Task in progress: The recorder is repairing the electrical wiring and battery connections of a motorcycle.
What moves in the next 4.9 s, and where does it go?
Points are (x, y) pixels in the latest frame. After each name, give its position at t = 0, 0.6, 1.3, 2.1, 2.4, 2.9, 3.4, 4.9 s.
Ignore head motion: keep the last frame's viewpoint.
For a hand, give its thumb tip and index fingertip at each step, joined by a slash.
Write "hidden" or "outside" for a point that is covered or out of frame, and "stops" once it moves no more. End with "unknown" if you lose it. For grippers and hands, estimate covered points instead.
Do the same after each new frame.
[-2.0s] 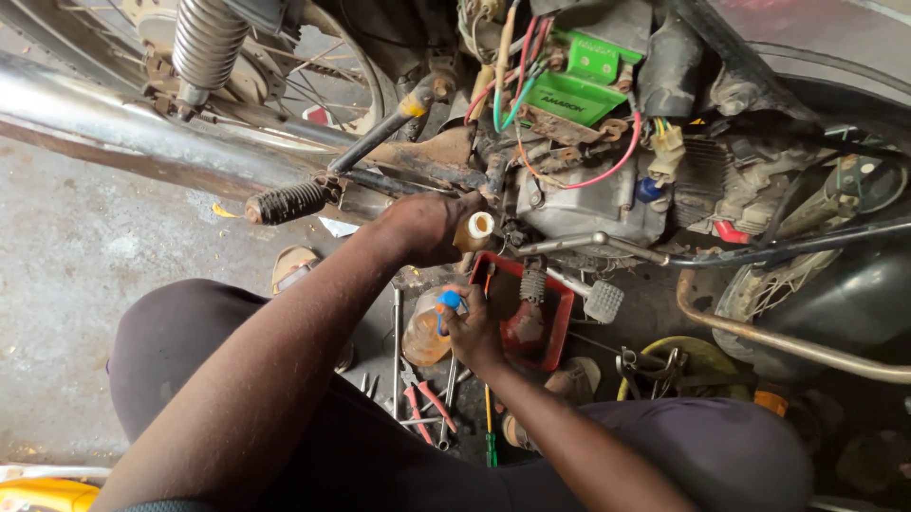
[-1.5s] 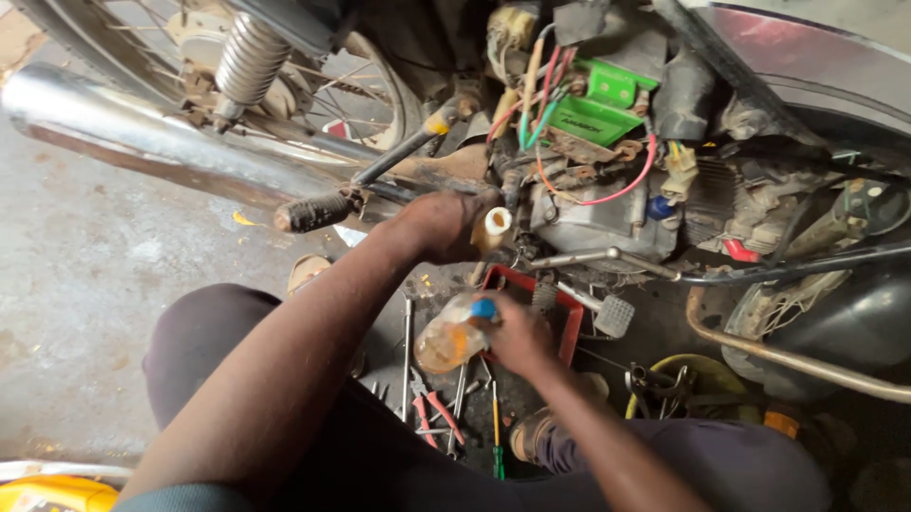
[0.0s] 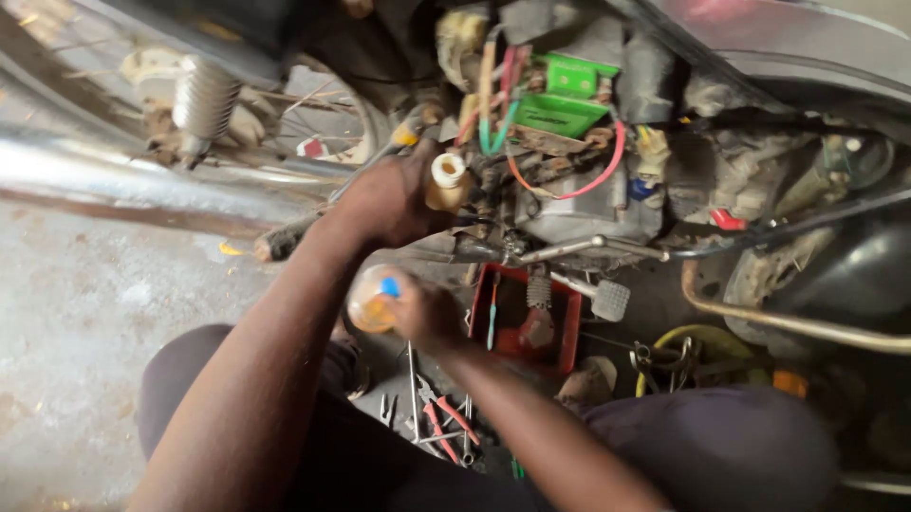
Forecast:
small cream plastic oil bottle: (447, 182) (477, 207) (567, 280) (575, 308) (564, 305) (568, 307) (565, 304) (557, 322)
dark blue nozzle cap: (641, 188) (641, 188) (700, 180) (617, 309) (615, 305) (588, 305) (620, 309) (589, 313)
left hand: (450, 222)/(432, 163) (478, 244)/(455, 185) (563, 321)/(545, 253) (566, 338)/(564, 289) (548, 336)/(552, 295) (560, 343)/(564, 294) (554, 334)/(557, 288) (550, 346)/(553, 293)
right hand: (382, 296)/(386, 272) (503, 296)/(502, 287) (671, 190)/(689, 166) (604, 322)/(608, 287) (599, 317)/(603, 289) (596, 301)/(614, 310) (593, 325)/(601, 287) (562, 320)/(582, 319)

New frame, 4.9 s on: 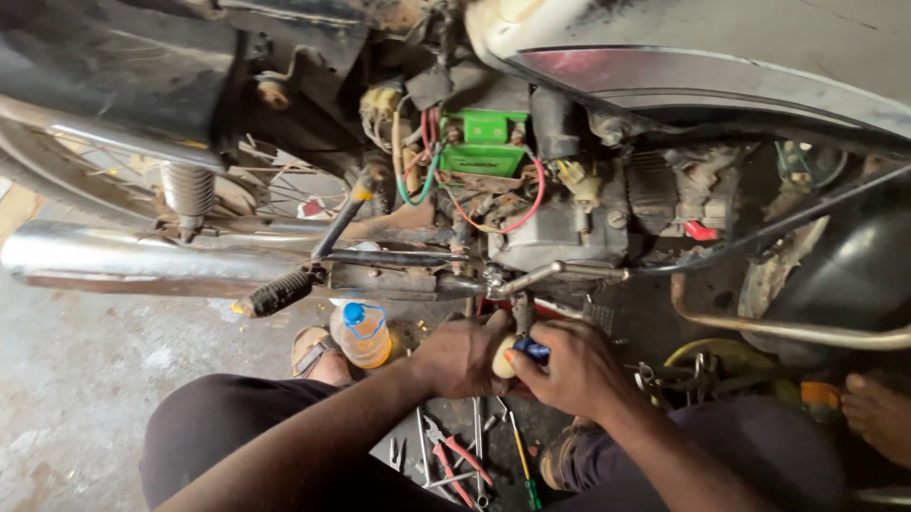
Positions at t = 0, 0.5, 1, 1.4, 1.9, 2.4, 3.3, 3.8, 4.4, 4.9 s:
small cream plastic oil bottle: (505, 358) (559, 309) (628, 206) (627, 201) (632, 192) stops
dark blue nozzle cap: (531, 348) (627, 303) (669, 184) (663, 169) (658, 162) (657, 169) stops
large cream wiring connector: (380, 104) (380, 104) (380, 104) (380, 104) hidden hidden (416, 231) (430, 249) (448, 262) (455, 264)
left hand: (507, 382)/(507, 329) (525, 365)/(522, 284) (378, 181)/(370, 173) (394, 173)/(354, 108) (418, 146)/(382, 73) (394, 164)/(359, 149) (416, 260)/(396, 218) (430, 267)/(408, 234) (449, 284)/(425, 253) (456, 288)/(433, 252)
right hand: (512, 356)/(537, 352) (600, 308)/(615, 317) (652, 192)/(675, 194) (648, 181)/(665, 179) (620, 213)/(670, 171) (657, 224)/(677, 205) (435, 282)/(448, 230) (448, 267)/(452, 237) (474, 265)/(471, 252) (487, 272)/(480, 259)

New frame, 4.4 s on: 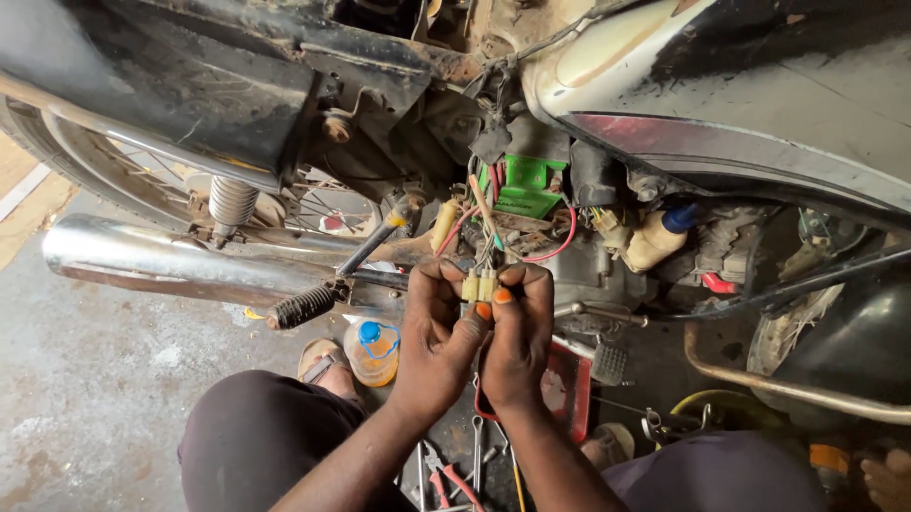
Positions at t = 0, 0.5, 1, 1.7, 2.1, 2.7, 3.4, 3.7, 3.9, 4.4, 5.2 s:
grey finned regulator rectifier: (460, 267) hidden hidden (447, 303) (438, 301) (413, 307) (409, 308) (415, 317) (415, 321) (413, 326) (410, 333)
large cream wiring connector: (478, 289) (486, 291) (488, 294) (439, 266) hidden hidden hidden hidden hidden (429, 273) (427, 266)
left hand: (482, 310)/(461, 280) (487, 315)/(468, 279) (487, 319)/(466, 279) (413, 262)/(428, 253) (414, 249)/(432, 255) (412, 245)/(417, 245) (412, 248)/(424, 251) (415, 256)/(428, 257) (411, 257)/(428, 260) (429, 270)/(428, 264) (421, 257)/(427, 269)
right hand: (505, 294)/(502, 281) (516, 301)/(509, 288) (516, 304)/(511, 291) (471, 301)/(463, 272) (477, 270)/(465, 246) (446, 236)/(428, 234) (440, 264)/(417, 230) (440, 265)/(430, 241) (440, 267)/(432, 244) (454, 282)/(444, 257) (448, 277)/(439, 248)

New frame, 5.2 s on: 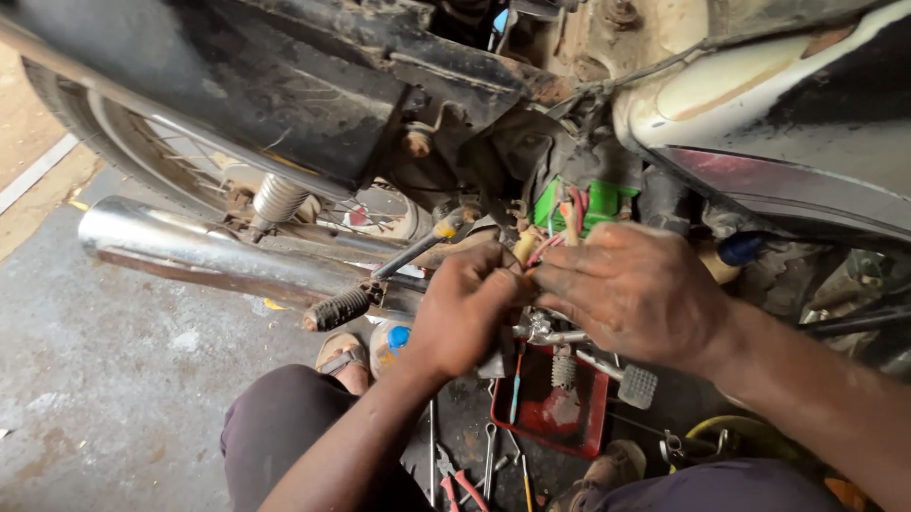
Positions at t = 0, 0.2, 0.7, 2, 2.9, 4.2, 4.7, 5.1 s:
grey finned regulator rectifier: (497, 354) (504, 352) (507, 349) (503, 345) hidden (532, 319) (506, 335) (501, 335)
large cream wiring connector: (522, 288) (521, 286) (519, 281) (510, 291) (519, 300) (519, 286) (504, 287) (495, 282)
left hand: (517, 278)/(515, 288) (512, 285)/(514, 286) (523, 285)/(532, 287) (527, 314)/(529, 277) (522, 307)/(525, 292) (514, 304)/(532, 274) (502, 315)/(500, 281) (489, 311)/(496, 263)
right hand: (546, 303)/(541, 271) (547, 294)/(535, 271) (546, 298)/(533, 270) (545, 293)/(523, 256) (561, 335)/(554, 314) (528, 268)/(520, 248) (551, 269)/(545, 264) (536, 257)/(537, 257)

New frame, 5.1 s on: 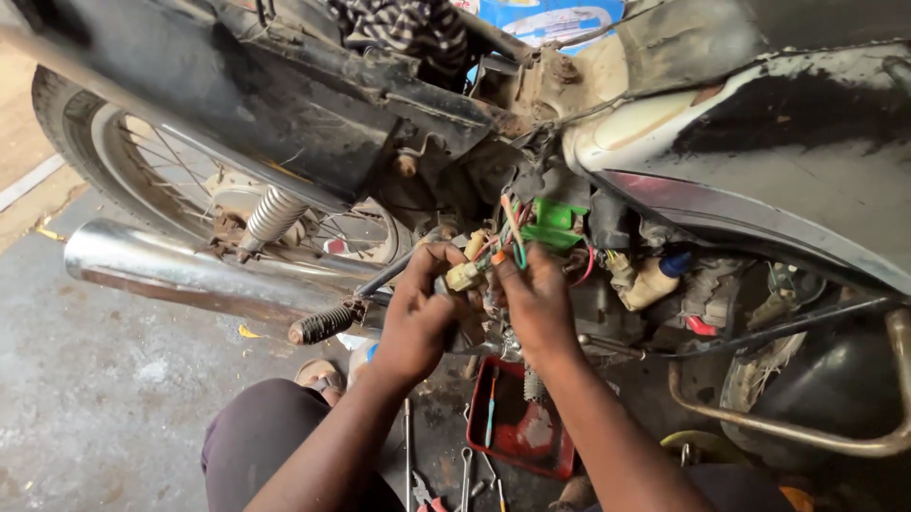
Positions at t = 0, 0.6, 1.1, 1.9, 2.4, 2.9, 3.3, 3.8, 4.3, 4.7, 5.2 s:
grey finned regulator rectifier: (467, 321) (469, 320) (473, 320) (471, 317) hidden hidden hidden (481, 339) stops
large cream wiring connector: (461, 277) (460, 264) (466, 271) (479, 271) (490, 287) (493, 286) (486, 277) (491, 281) (500, 287) (498, 284) (481, 264)
small white plug with green wire: hidden (474, 246) hidden hidden hidden hidden (501, 274) (504, 279) (514, 283) (514, 283) (535, 280)
left hand: (456, 300)/(462, 259) (454, 273)/(462, 253) (454, 277)/(464, 259) (481, 290)/(489, 259) (483, 309)/(498, 277) (486, 302)/(504, 269) (492, 297)/(507, 277) (493, 304)/(511, 278) (502, 307)/(515, 285) (499, 306)/(511, 276) (493, 293)/(500, 268)
right hand: (497, 257)/(499, 258) (489, 252)/(468, 223) (500, 256)/(482, 241) (502, 292)/(483, 252) (517, 301)/(499, 272) (520, 301)/(517, 274) (513, 292)/(525, 273) (513, 300)/(519, 274) (530, 299)/(534, 276) (526, 300)/(533, 277) (549, 301)/(548, 270)

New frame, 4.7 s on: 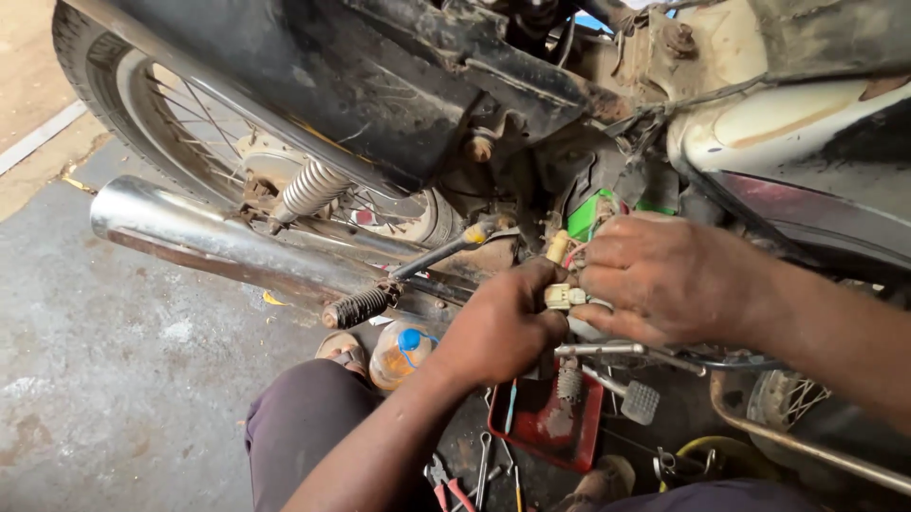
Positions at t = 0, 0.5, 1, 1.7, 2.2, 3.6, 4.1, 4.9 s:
grey finned regulator rectifier: (541, 361) (538, 357) (534, 352) (523, 362) hidden (562, 341) (555, 346) (526, 397)
large cream wiring connector: (559, 296) (537, 268) (545, 294) (549, 297) hidden (580, 322) (573, 320) (523, 282)
small white plug with green wire: (578, 296) (610, 298) (596, 240) hidden hidden hidden hidden hidden
left hand: (560, 321)/(574, 287) (549, 303)/(558, 274) (556, 321)/(574, 286) (540, 319)/(554, 301) (531, 313)/(513, 252) (589, 352)/(576, 310) (582, 345)/(561, 317) (497, 299)/(534, 349)
right hand: (591, 316)/(602, 292) (624, 324)/(628, 289) (615, 248)/(589, 243) (585, 315)/(570, 295) (550, 276)/(562, 269) (598, 303)/(593, 302) (586, 298)/(590, 295) (567, 444)/(593, 397)

